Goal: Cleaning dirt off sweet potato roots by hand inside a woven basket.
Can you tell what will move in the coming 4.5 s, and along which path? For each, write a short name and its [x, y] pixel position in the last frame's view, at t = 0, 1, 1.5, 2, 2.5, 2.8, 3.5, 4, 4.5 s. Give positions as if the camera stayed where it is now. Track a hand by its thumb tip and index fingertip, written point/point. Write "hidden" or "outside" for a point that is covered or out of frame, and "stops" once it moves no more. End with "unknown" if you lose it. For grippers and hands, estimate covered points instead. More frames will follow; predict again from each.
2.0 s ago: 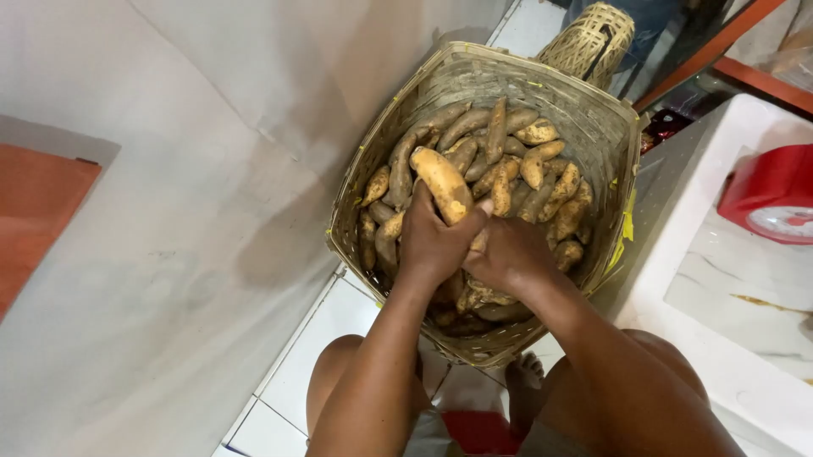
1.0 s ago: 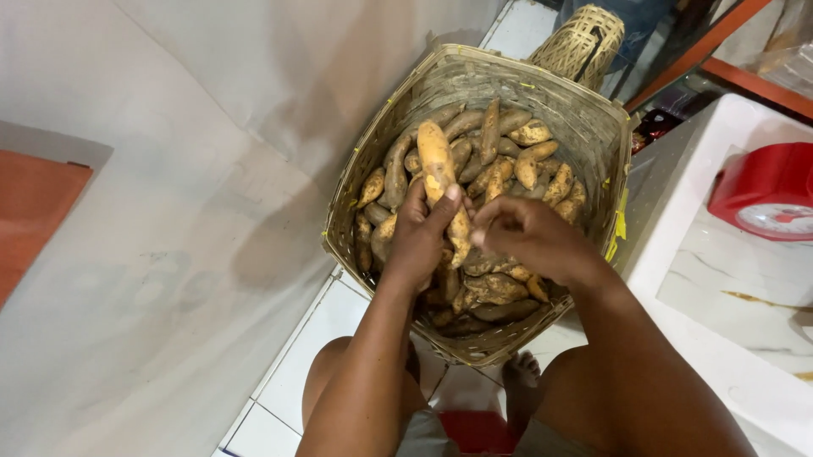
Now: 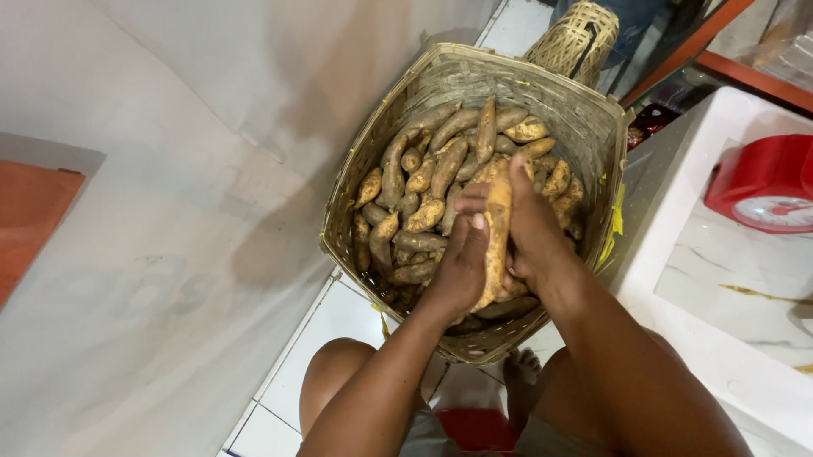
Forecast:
long yellow-orange sweet potato: [497, 237] [482, 249] [466, 233] [452, 178] [452, 194] [444, 221] [442, 201] [437, 216] [439, 225]
left hand: [475, 215]/[493, 220] [464, 216]/[502, 242] [457, 208]/[475, 211] [443, 202]/[440, 164] [482, 216]/[452, 193] [429, 175]/[444, 212] [479, 208]/[447, 186] [467, 211]/[423, 183] [458, 198]/[445, 207]
right hand: [521, 154]/[467, 192] [520, 162]/[496, 139] [502, 180]/[485, 172] [506, 178]/[495, 198] [459, 265]/[478, 231] [450, 295]/[466, 268] [441, 273]/[456, 253] [444, 282]/[465, 261] [442, 295]/[460, 275]

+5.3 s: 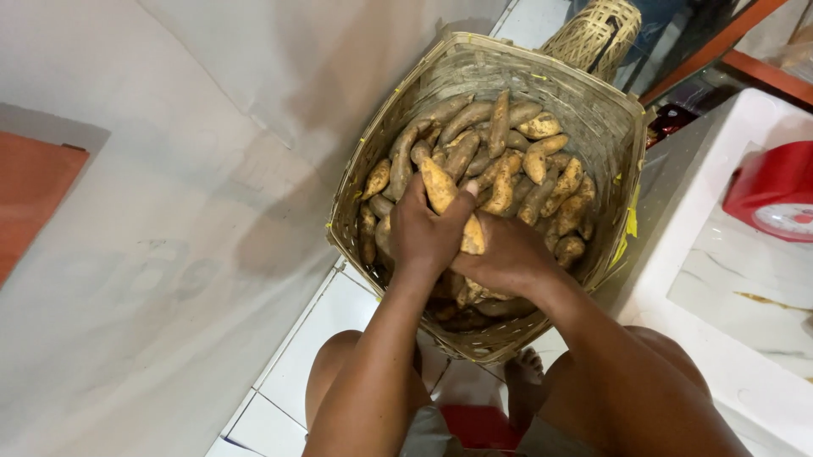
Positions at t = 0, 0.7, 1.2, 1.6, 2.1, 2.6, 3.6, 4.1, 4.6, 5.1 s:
long yellow-orange sweet potato: [450, 204] [455, 203] [458, 188] [443, 208] [435, 170] [498, 209] [498, 205] [511, 220] [499, 223] [493, 223]
left hand: [474, 189]/[451, 197] [448, 173]/[459, 193] [496, 213]/[453, 183] [439, 176]/[441, 172] [438, 172]/[422, 156] [471, 203]/[496, 202] [466, 200]/[487, 183] [495, 212]/[505, 185] [494, 207]/[502, 208] [483, 203]/[507, 211]
right hand: [448, 258]/[467, 239] [454, 269]/[468, 237] [459, 253]/[481, 248] [450, 272]/[473, 250] [489, 235]/[487, 243] [492, 182]/[500, 222] [491, 187]/[507, 211] [525, 148]/[510, 200] [516, 162]/[505, 155] [520, 164]/[508, 159]

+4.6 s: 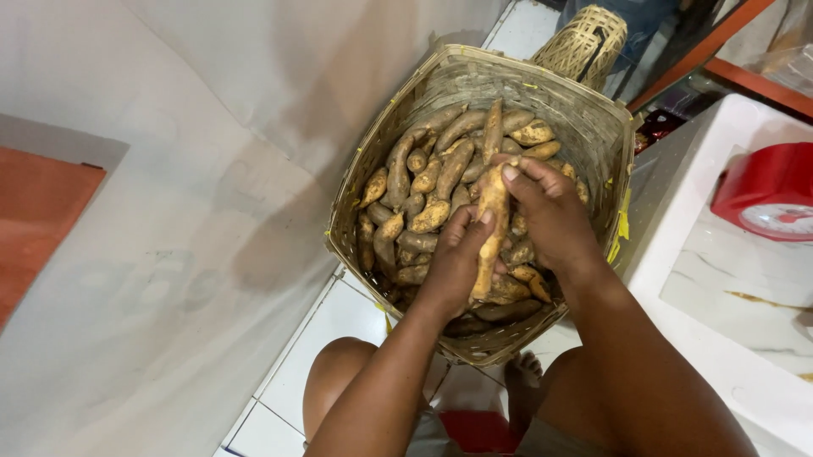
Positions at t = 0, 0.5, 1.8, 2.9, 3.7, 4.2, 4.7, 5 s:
left hand: [487, 213]/[495, 214] [476, 209]/[500, 216] [474, 208]/[493, 214] [470, 206]/[494, 217] [469, 206]/[497, 236] [467, 205]/[497, 231] [471, 207]/[490, 212] [476, 205]/[493, 206]
right hand: [506, 169]/[496, 163] [511, 171]/[499, 166] [502, 179]/[498, 180] [508, 170]/[500, 173] [510, 164]/[503, 176] [534, 165]/[522, 162] [514, 172]/[502, 172] [511, 167]/[503, 171]

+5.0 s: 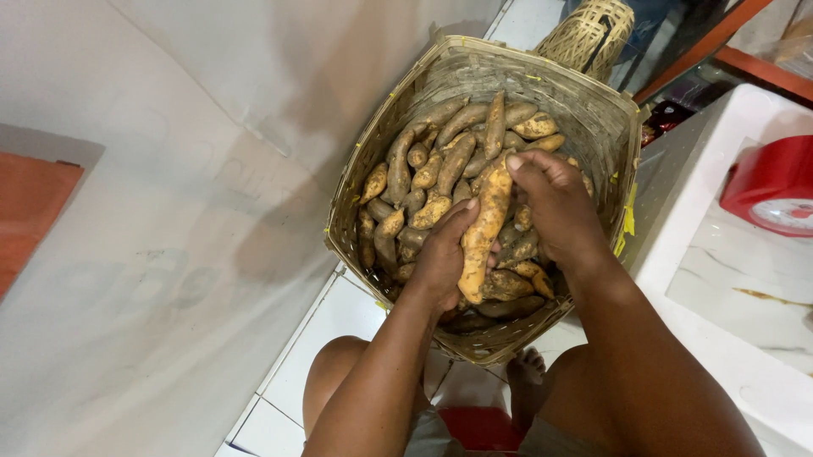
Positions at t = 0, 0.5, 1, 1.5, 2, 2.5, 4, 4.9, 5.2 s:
left hand: [477, 201]/[495, 202] [487, 205]/[492, 207] [486, 207]/[483, 201] [500, 211]/[487, 200] [503, 214]/[485, 199] [505, 217]/[481, 200] [501, 215]/[484, 202] stops
right hand: [513, 163]/[504, 166] [501, 174]/[498, 175] [503, 174]/[505, 187] [502, 171]/[501, 188] [510, 156]/[510, 179] [514, 159]/[504, 166] [535, 146]/[531, 149] [509, 169]/[507, 162] [515, 165]/[510, 156]

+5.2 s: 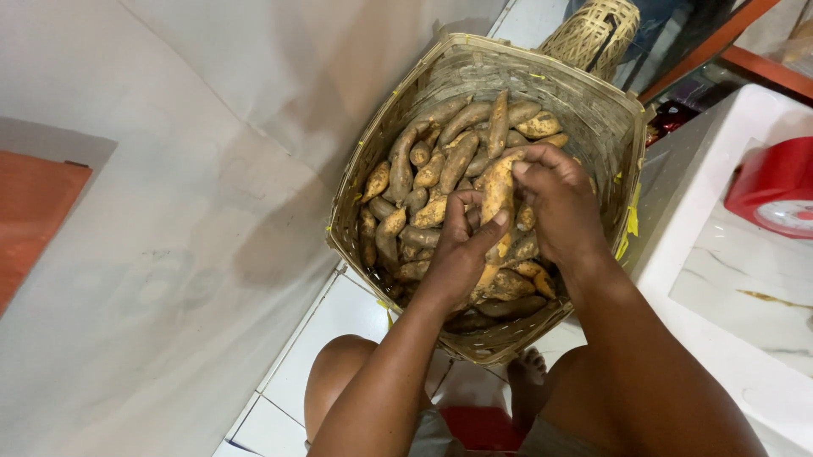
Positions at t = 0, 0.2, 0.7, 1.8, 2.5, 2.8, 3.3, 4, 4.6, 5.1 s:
left hand: [502, 211]/[485, 197] [503, 214]/[489, 201] [500, 211]/[488, 198] [482, 201]/[495, 205] [481, 200]/[496, 202] [484, 203]/[493, 200] [511, 224]/[499, 203] [521, 237]/[495, 208] [517, 230]/[495, 208] [504, 213]/[485, 195]
right hand: [519, 165]/[514, 155] [538, 153]/[522, 158] [520, 166]/[520, 156] [544, 144]/[527, 175] [509, 179]/[503, 161] [492, 184]/[484, 173] [504, 165]/[503, 182] [504, 167]/[496, 182] [505, 164]/[500, 155] [549, 146]/[517, 166]

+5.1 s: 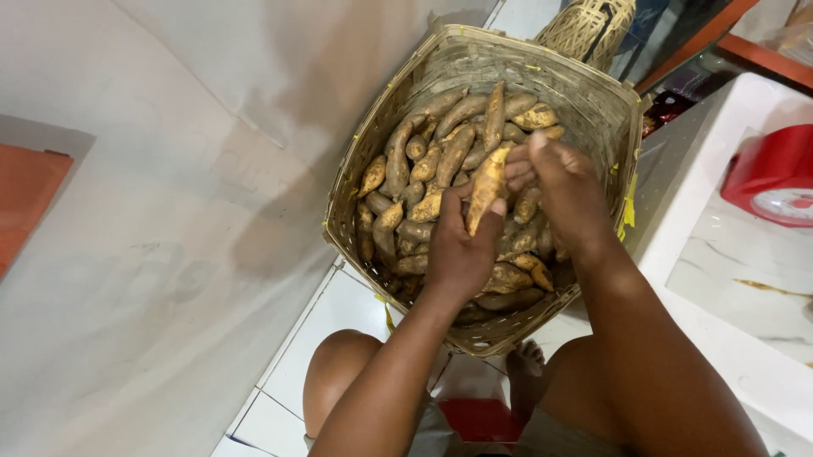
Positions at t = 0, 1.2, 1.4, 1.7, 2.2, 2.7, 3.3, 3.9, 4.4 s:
long yellow-orange sweet potato: [481, 207] [500, 213] [493, 215] [500, 215] [512, 228] [490, 222] [498, 224] [481, 210] [482, 213]
left hand: [499, 204]/[481, 187] [492, 202]/[494, 186] [482, 196]/[492, 196] [503, 208]/[498, 199] [515, 219]/[510, 217] [480, 198]/[498, 207] [485, 206]/[505, 214] [463, 190]/[491, 212] [461, 198]/[479, 185]
right hand: [544, 135]/[512, 157] [520, 138]/[501, 172] [501, 157]/[503, 164] [519, 135]/[513, 167] [512, 147]/[506, 170] [508, 147]/[500, 150] [549, 123]/[512, 155] [483, 168]/[471, 150] [461, 171]/[493, 160]

